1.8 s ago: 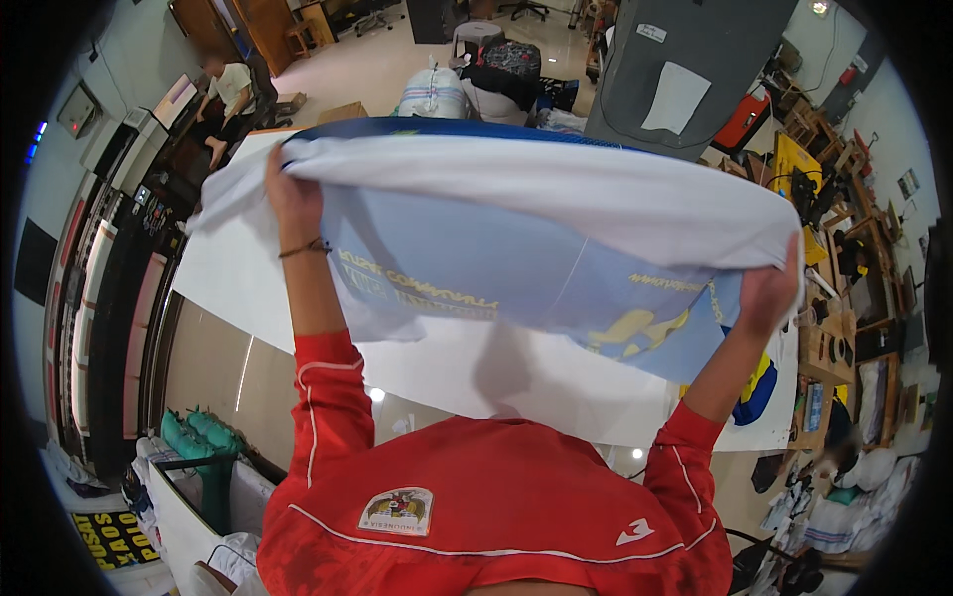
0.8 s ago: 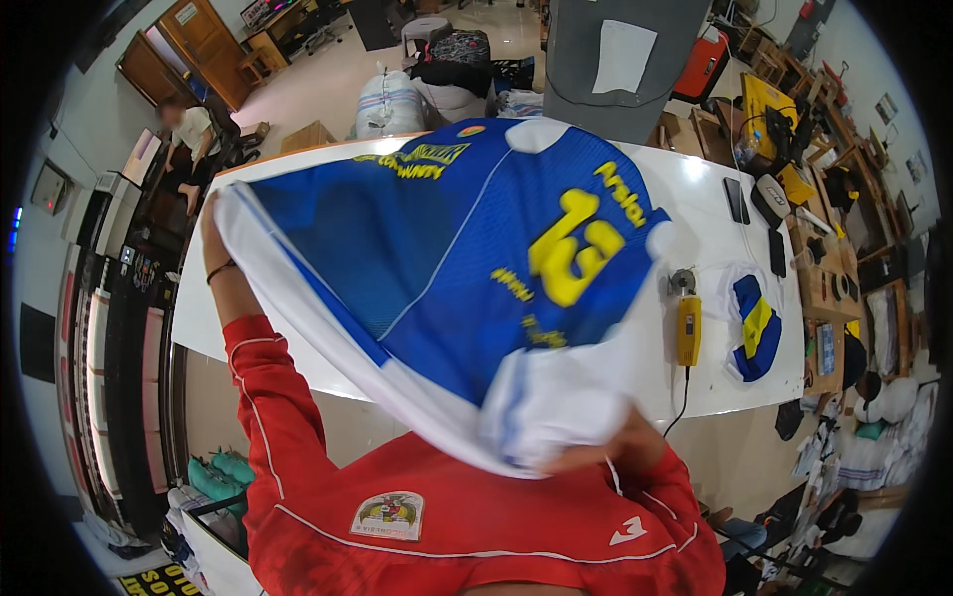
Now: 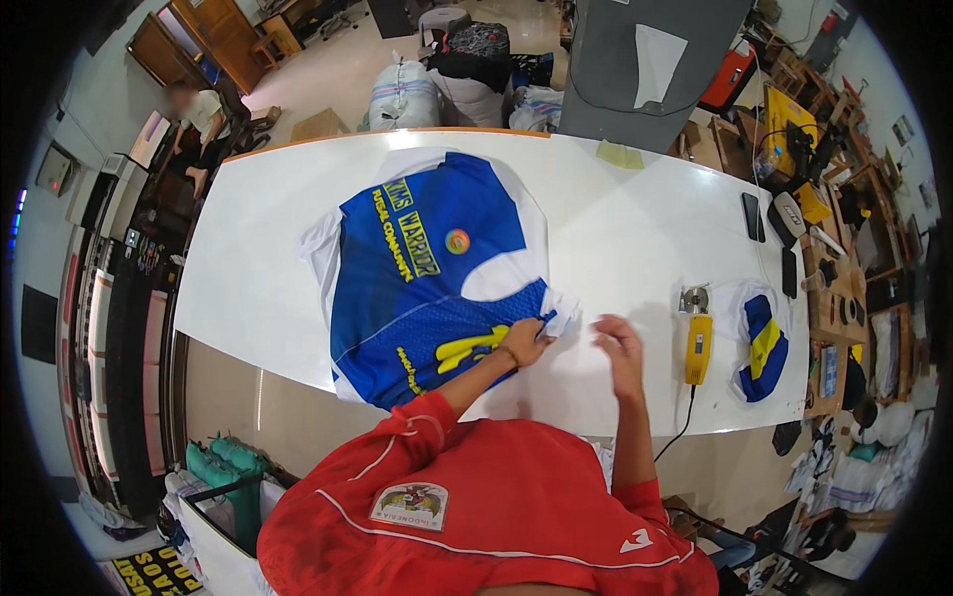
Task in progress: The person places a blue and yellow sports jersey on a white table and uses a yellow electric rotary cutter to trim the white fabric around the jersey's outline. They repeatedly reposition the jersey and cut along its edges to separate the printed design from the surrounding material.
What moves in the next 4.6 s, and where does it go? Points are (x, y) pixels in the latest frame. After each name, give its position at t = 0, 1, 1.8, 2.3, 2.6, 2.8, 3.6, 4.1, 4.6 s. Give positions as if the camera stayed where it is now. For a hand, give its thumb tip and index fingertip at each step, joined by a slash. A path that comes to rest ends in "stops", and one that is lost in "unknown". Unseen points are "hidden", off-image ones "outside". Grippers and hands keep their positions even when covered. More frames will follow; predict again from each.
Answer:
blue and yellow jersey print on white fabric: (424, 283) (442, 267) (405, 158) (429, 270) (425, 269) (423, 269) (396, 291) (387, 342) (269, 168)
left hand: (550, 339)/(544, 323) (159, 197)/(155, 155) (78, 257)/(74, 238) (261, 377)/(263, 372) (291, 385)/(289, 394) (342, 364)/(317, 373) (206, 368)/(212, 351) (179, 227)/(188, 222) (92, 317)/(79, 319)
right hand: (597, 341)/(601, 317) (741, 157)/(741, 122) (762, 125)/(760, 73) (633, 321)/(627, 296) (613, 335)/(606, 318) (617, 345)/(609, 328) (742, 296)/(728, 294) (605, 129)/(580, 127) (766, 108)/(756, 83)

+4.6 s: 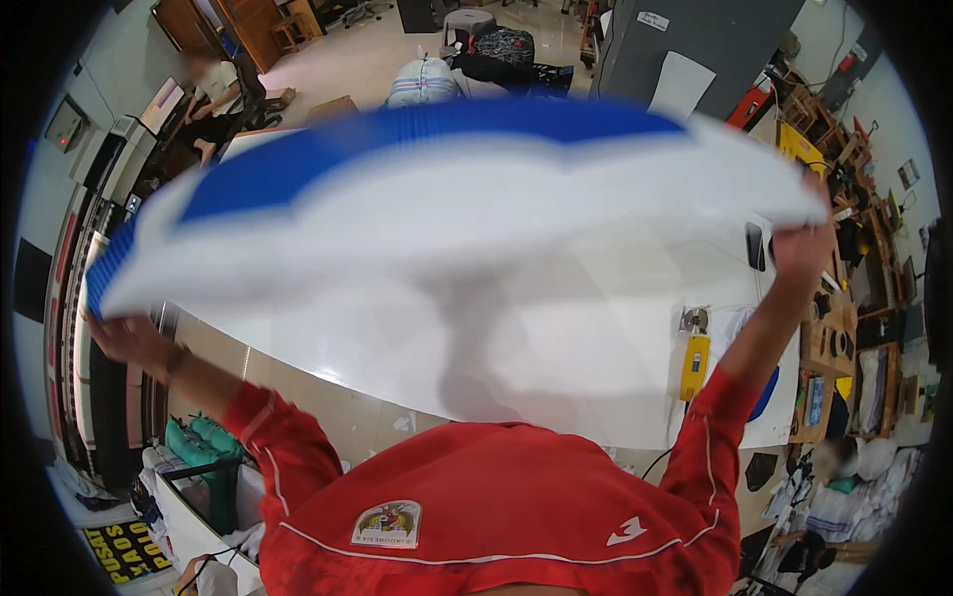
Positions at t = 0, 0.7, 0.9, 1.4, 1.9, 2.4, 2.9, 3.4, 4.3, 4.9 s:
blue and yellow jersey print on white fabric: (447, 186) (440, 245) (420, 232) (425, 223) (423, 212) (419, 207) (437, 203) (450, 203) (420, 140) (411, 157)
left hand: (112, 300)/(94, 300) (284, 368)/(292, 367) (262, 374)/(269, 375) (293, 374)/(284, 386) (438, 335)/(403, 293) (490, 363)/(481, 308) (294, 270)/(284, 259) (201, 126)/(214, 116) (174, 277)/(184, 262) (246, 293)/(254, 290)
right hand: (799, 193)/(795, 171) (645, 338)/(630, 321) (652, 331)/(637, 314) (655, 320)/(652, 314) (663, 324)/(663, 313) (632, 270)/(604, 268) (810, 261)/(784, 225) (712, 56)/(700, 60) (724, 198)/(717, 192) (643, 219)/(654, 214)

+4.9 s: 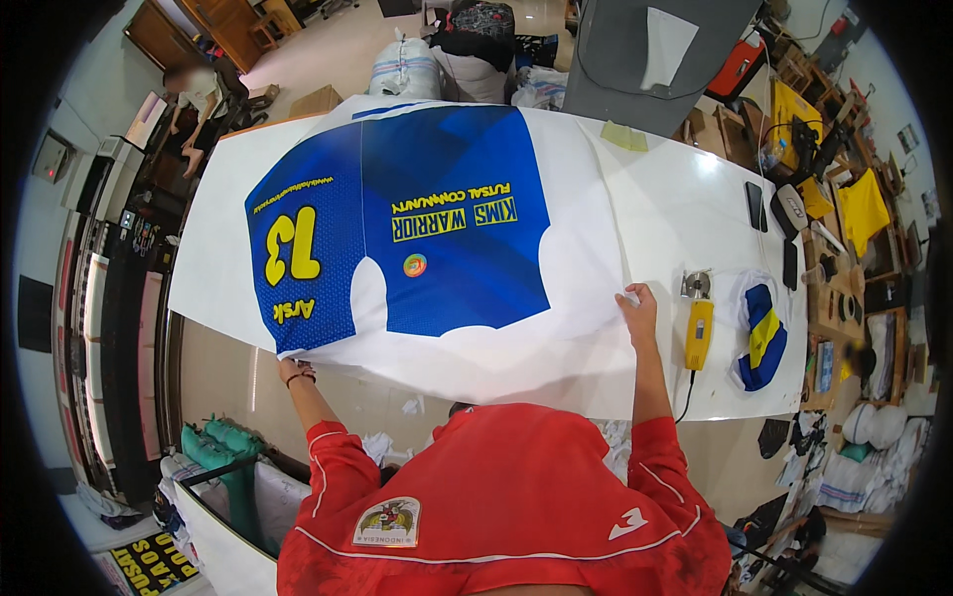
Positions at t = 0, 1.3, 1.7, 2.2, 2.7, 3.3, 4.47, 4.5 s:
blue and yellow jersey print on white fabric: (420, 231) (447, 226) stops
yellow electric rotary cutter: (697, 323) (674, 281) (648, 325) (619, 346) (599, 369) (585, 350) (561, 334) (561, 332)
left hand: (286, 351)/(292, 347) (495, 305)/(479, 276) (479, 310)/(456, 281) (486, 330)/(460, 295) (467, 323)/(445, 293) (456, 324)/(439, 296) (445, 332)/(429, 307) (445, 332)/(429, 307)
right hand: (617, 297)/(627, 292) (667, 287)/(672, 290) (638, 343)/(647, 331) (609, 375)/(623, 360) (594, 390)/(610, 376) (580, 371)/(597, 361) (557, 354)/(574, 345) (556, 353)/(574, 344)

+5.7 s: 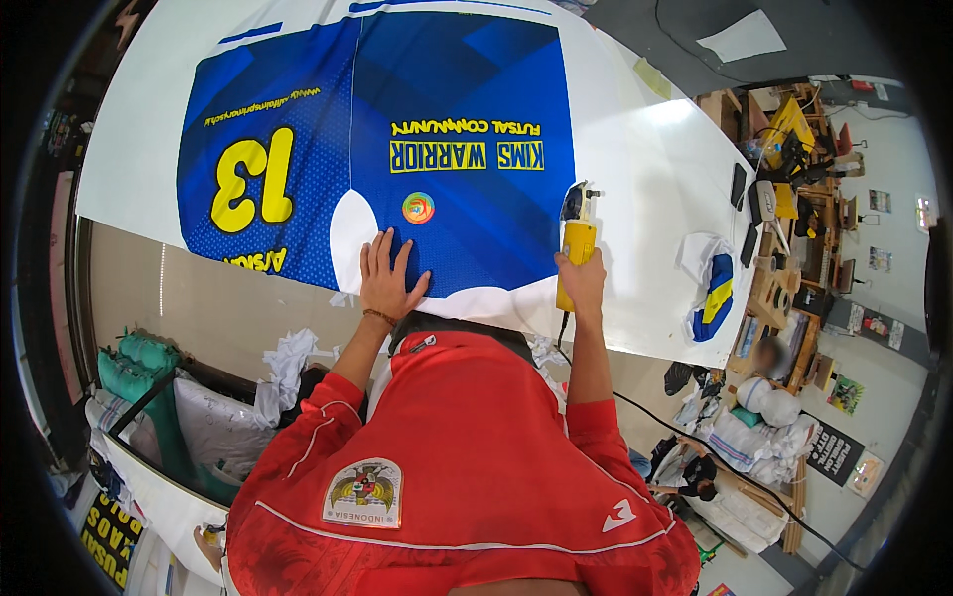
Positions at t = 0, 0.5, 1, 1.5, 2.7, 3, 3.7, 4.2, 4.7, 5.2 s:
blue and yellow jersey print on white fabric: (402, 146) (402, 146) (402, 146) (414, 148) (439, 174) stops
yellow electric rotary cutter: (576, 243) (578, 225) (593, 234) (601, 292) (608, 270) (610, 258) (616, 185) (621, 137) (620, 87) (629, 24)
left hand: (426, 274)/(409, 241) (426, 278)/(409, 245) (441, 288)/(407, 235) (426, 338)/(395, 282) (502, 331)/(501, 328) (505, 331)/(502, 328) (511, 333)/(504, 333) (520, 344)/(511, 345) (526, 345)/(513, 349) (534, 347)/(513, 357)
right hand: (559, 255)/(583, 255) (559, 230)/(587, 238) (577, 239)/(594, 239) (582, 305)/(598, 300) (590, 292)/(612, 279) (592, 279)/(615, 266) (598, 207)/(621, 198) (604, 158)/(627, 149) (605, 106)/(627, 100) (608, 33)/(632, 36)

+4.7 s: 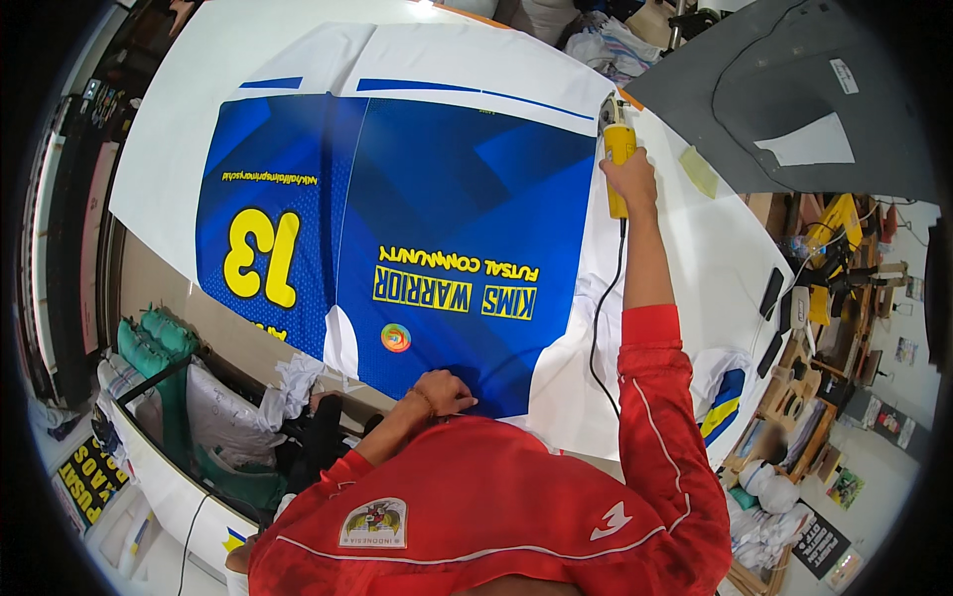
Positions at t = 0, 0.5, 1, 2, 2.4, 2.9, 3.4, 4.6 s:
blue and yellow jersey print on white fabric: (402, 235) (402, 235) (402, 235) (419, 222) (433, 224) (441, 249) (446, 334) (520, 240)
yellow electric rotary cutter: (618, 145) (637, 74) (621, 267) (623, 424) (614, 403) (652, 392) (672, 373) (672, 373)
left hand: (475, 401)/(464, 401) (482, 404)/(463, 409) (481, 397)/(465, 405) (573, 190)/(571, 171) (564, 177)/(556, 167) (596, 395)/(600, 367) (573, 391)/(577, 386) (194, 21)/outside
right hand: (604, 164)/(634, 158) (617, 79)/(648, 83) (610, 292)/(635, 275) (625, 452)/(636, 442) (627, 434)/(637, 422) (655, 419)/(667, 412) (615, 395)/(653, 380) (828, 217)/(818, 184)

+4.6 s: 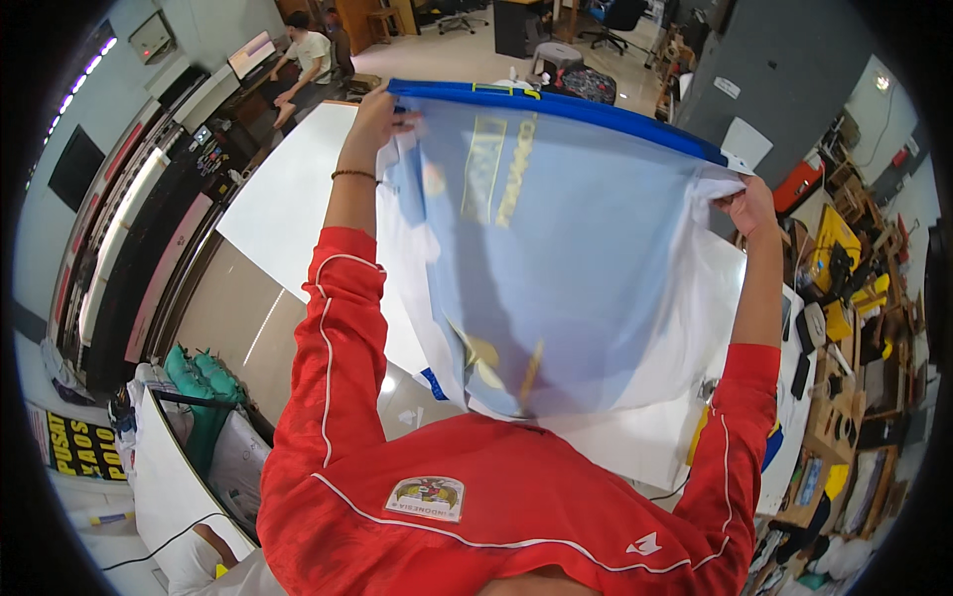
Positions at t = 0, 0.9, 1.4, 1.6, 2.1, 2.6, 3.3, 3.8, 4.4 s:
blue and yellow jersey print on white fabric: (543, 246) (503, 245) (508, 243) (512, 250) (524, 242) (524, 226) (528, 226) (515, 219) (517, 223)
yellow electric rotary cutter: (700, 429) (700, 429) (700, 429) (700, 429) (700, 429) (700, 429) (700, 429) (700, 429) (716, 382)
left hand: (398, 87)/(409, 82) (329, 309)/(335, 273) (364, 331)/(364, 312) (403, 338)/(387, 313) (410, 357)/(389, 325) (455, 353)/(454, 327) (483, 367)/(485, 350) (489, 371)/(490, 367) (499, 368)/(498, 362)
right hand: (733, 164)/(720, 151) (683, 378)/(683, 344) (648, 385)/(648, 368) (628, 383)/(637, 366) (636, 382)/(645, 369) (637, 367)/(646, 349) (642, 373)/(653, 350) (644, 375)/(651, 357) (709, 363)/(732, 359)

